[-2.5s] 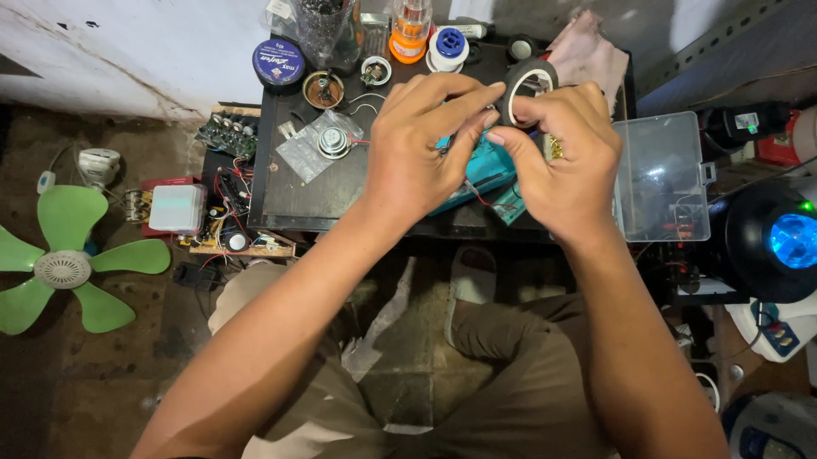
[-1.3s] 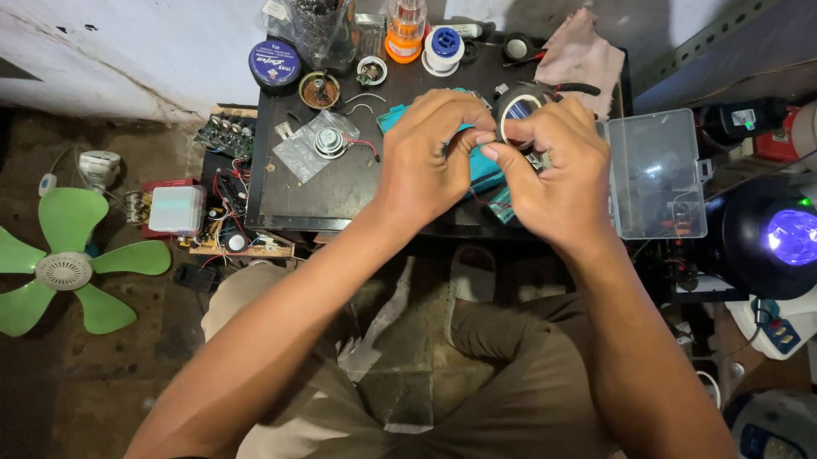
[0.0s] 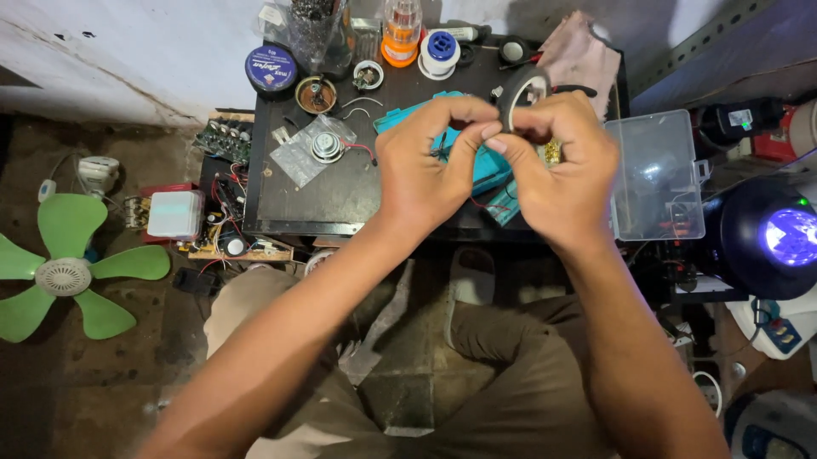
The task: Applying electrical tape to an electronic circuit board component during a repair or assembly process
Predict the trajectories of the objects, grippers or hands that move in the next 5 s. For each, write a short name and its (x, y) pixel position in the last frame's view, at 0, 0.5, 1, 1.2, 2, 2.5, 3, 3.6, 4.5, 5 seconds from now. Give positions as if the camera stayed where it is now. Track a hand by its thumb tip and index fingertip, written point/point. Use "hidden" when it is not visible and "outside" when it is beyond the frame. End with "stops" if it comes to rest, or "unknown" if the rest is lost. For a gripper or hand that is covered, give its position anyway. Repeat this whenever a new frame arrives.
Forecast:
black electrical tape roll: (523, 101) (532, 97) (527, 119) (531, 111) (523, 116) (523, 123) (523, 121) (537, 113) (518, 112) (522, 117)
left hand: (488, 119)/(491, 114) (501, 119)/(504, 95) (500, 127)/(501, 108) (498, 125)/(500, 115) (490, 133)/(483, 134) (489, 138)/(483, 137) (486, 139)/(483, 138) (498, 125)/(502, 124) (486, 131)/(482, 131) (492, 135)/(486, 131)
right hand: (496, 127)/(513, 127) (543, 111)/(559, 105) (521, 137)/(520, 117) (521, 135)/(523, 115) (513, 136)/(507, 128) (507, 145)/(508, 128) (507, 147)/(509, 128) (521, 141)/(525, 119) (506, 135)/(503, 121) (506, 142)/(509, 120)

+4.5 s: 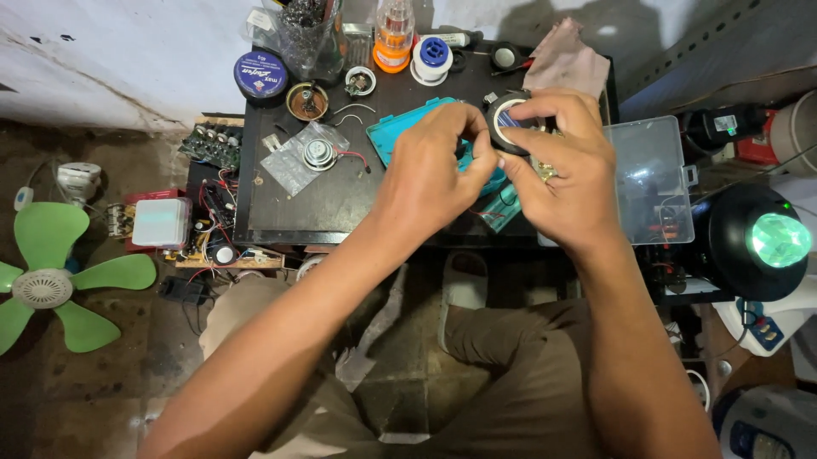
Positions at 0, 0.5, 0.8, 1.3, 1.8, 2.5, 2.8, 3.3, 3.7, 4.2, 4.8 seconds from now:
black electrical tape roll: (514, 122) (520, 128) (524, 130) (524, 129) (523, 127) (515, 125) (516, 128) (514, 140) (520, 150) (521, 185) (521, 170)
left hand: (483, 141)/(478, 141) (489, 145)/(483, 142) (489, 148)/(483, 148) (488, 153)/(486, 150) (488, 126)/(495, 124) (484, 148)/(472, 153) (479, 144)/(473, 149) (477, 150)/(479, 161) (484, 147)/(517, 127) (494, 164)/(498, 167) (475, 138)/(496, 154)
right hand: (503, 144)/(500, 132) (503, 152)/(506, 130) (508, 152)/(513, 134) (509, 158)/(513, 141) (510, 154)/(515, 133) (503, 151)/(501, 136) (500, 153)/(503, 139) (508, 159)/(506, 150) (524, 151)/(508, 148) (522, 156)/(514, 179) (526, 137)/(514, 166)

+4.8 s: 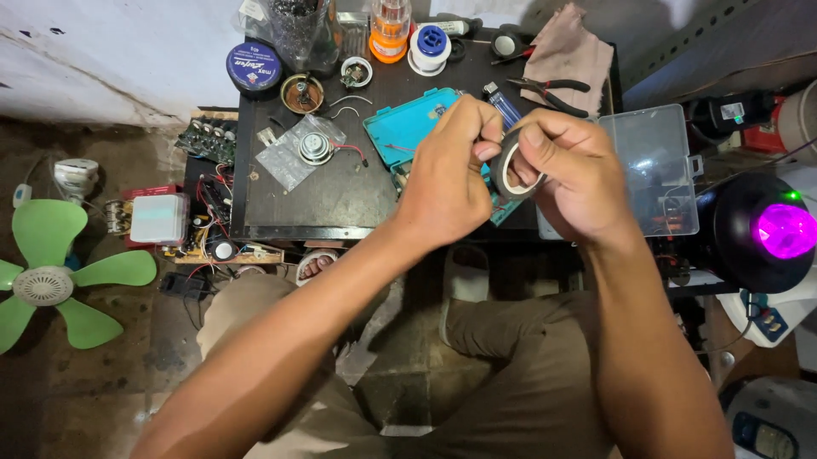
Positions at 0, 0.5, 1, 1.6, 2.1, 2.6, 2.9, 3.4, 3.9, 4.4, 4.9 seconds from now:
black electrical tape roll: (521, 163) (514, 160) (543, 148) (522, 157) (527, 156) (511, 144) (532, 137) (531, 144) (506, 139) stops
left hand: (473, 130)/(495, 147) (478, 126)/(483, 145) (511, 134)/(540, 107) (467, 151)/(492, 137) (501, 130)/(498, 138) (474, 116)/(479, 127) (490, 101)/(504, 91) (503, 122)/(510, 127) (463, 136)/(481, 122) (467, 125)/(483, 129) (466, 125)/(482, 140)
right hand: (526, 128)/(514, 159) (527, 119)/(509, 144) (561, 114)/(536, 132) (529, 123)/(517, 147) (530, 116)/(522, 150) (521, 106)/(509, 135) (547, 96)/(535, 129) (540, 110)/(525, 136) (518, 102)/(508, 137) (518, 103)/(514, 142) (539, 91)/(532, 144)

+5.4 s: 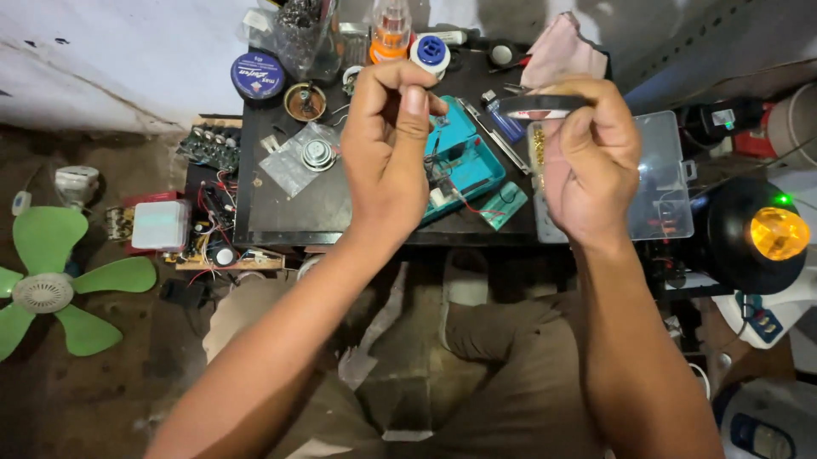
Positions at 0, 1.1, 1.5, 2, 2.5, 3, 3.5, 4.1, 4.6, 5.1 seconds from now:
black electrical tape roll: (541, 107) (527, 139) (525, 147) (527, 151) (498, 147) (485, 153) (476, 155) (467, 157) (481, 156) (487, 152)
left hand: (414, 90)/(429, 86) (514, 266)/(507, 272) (511, 284)/(497, 277) (522, 273)/(503, 270) (438, 143)/(444, 128) (437, 273)/(466, 260) (435, 160)/(446, 156) (431, 168)/(420, 177) (445, 174)/(442, 178) (468, 161)/(446, 174)
right hand: (579, 110)/(553, 94) (564, 142)/(532, 121) (560, 144)/(525, 126) (561, 149)/(524, 135) (513, 171)/(496, 138) (495, 176)/(480, 143) (477, 175)/(467, 145) (470, 171)/(455, 157) (489, 175)/(479, 150) (492, 171)/(484, 144)

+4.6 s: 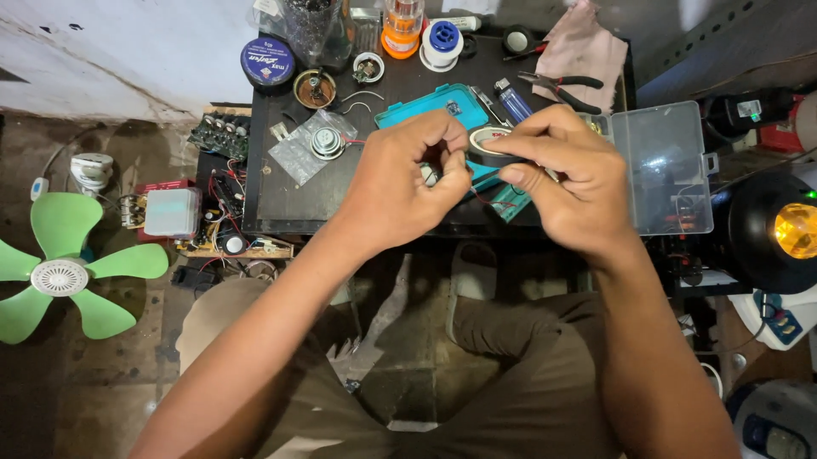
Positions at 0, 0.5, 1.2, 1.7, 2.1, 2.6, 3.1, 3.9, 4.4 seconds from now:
black electrical tape roll: (493, 145) (499, 141) (520, 151) (517, 152) (521, 151) (523, 150) (532, 129) (488, 145) (485, 159)
left hand: (455, 164)/(452, 168) (479, 150)/(456, 164) (491, 155)/(477, 170) (487, 156)/(475, 174) (487, 155)/(479, 175) (481, 150)/(478, 172) (464, 130)/(466, 130) (491, 155)/(488, 159) (518, 173)/(497, 167)
right hand: (500, 166)/(490, 139) (504, 161)/(496, 133) (528, 160)/(512, 139) (528, 158)/(509, 141) (539, 158)/(514, 142) (545, 150)/(518, 142) (548, 159)/(537, 125) (522, 133)/(518, 124) (520, 133)/(516, 140)

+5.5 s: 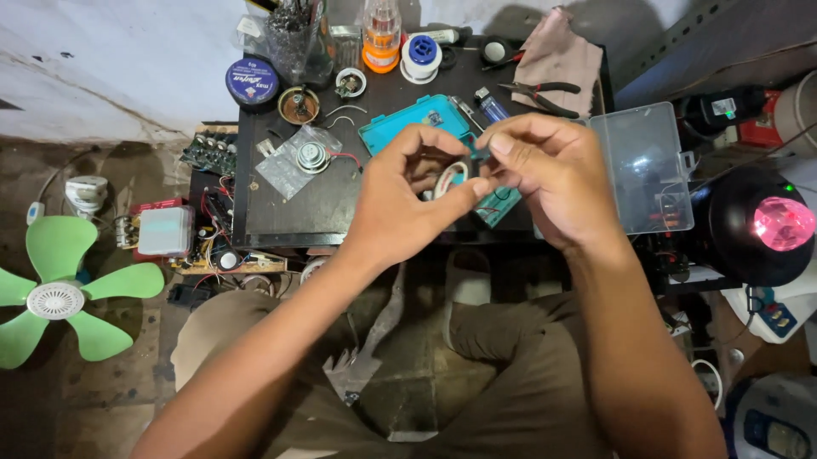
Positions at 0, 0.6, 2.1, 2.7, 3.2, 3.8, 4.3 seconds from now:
black electrical tape roll: (453, 179) (383, 151) (393, 153) (393, 157) hidden hidden (382, 118)
blue lighter: (493, 108) (493, 108) (493, 108) (491, 109) (501, 63) (483, 88) (477, 89)
left hand: (482, 184)/(458, 164) (424, 149)/(428, 137) (420, 141)/(435, 141) (423, 152)/(432, 151) (392, 103)/(411, 118) (405, 94)/(423, 106) (418, 112)/(422, 113)
right hand: (492, 143)/(484, 144) (509, 123)/(507, 113) (500, 126)/(497, 112) (499, 117)/(503, 101) (502, 81)/(514, 65) (449, 112)/(453, 110) (440, 115)/(444, 117)

